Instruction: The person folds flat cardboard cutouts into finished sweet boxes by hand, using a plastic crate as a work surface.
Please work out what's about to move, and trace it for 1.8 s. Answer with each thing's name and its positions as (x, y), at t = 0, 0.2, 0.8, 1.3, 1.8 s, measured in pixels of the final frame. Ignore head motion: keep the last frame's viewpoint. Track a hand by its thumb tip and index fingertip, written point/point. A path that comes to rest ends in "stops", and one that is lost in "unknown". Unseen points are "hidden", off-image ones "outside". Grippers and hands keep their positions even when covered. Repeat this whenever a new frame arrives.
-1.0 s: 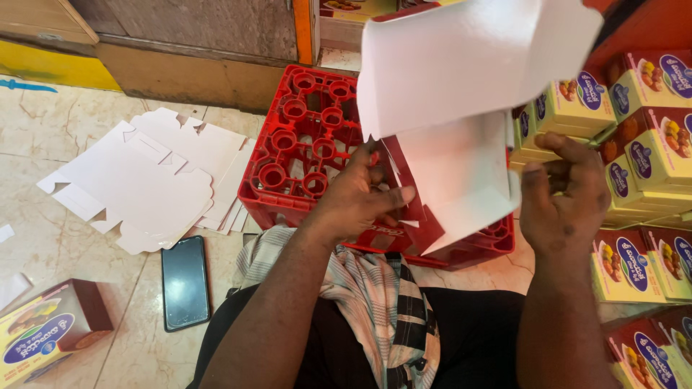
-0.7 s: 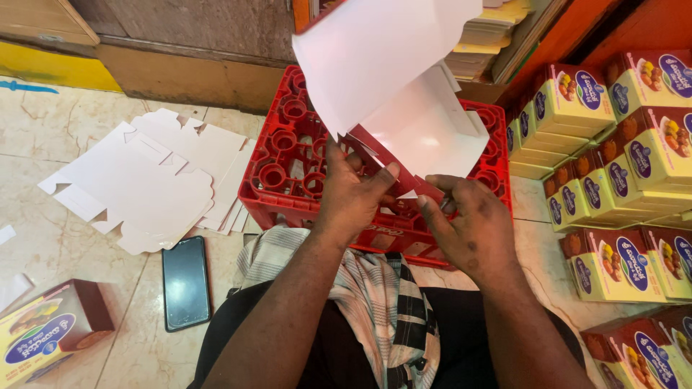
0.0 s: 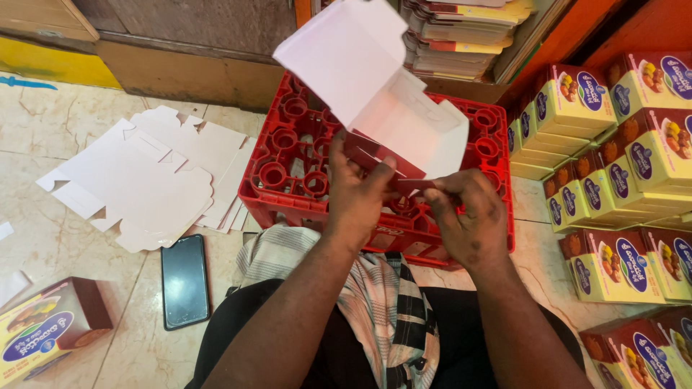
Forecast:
maroon and yellow cardboard sweet box: (389, 117) (415, 113) (415, 114) (411, 144) (435, 133)
left hand: (390, 159)/(345, 129) (412, 170)/(371, 129) (418, 181)/(384, 139) (398, 166)/(345, 126) (421, 184)/(412, 147)
right hand: (429, 192)/(439, 189) (444, 181)/(456, 183) (441, 184)/(452, 180) (448, 174)/(470, 144) (446, 189)/(481, 138)

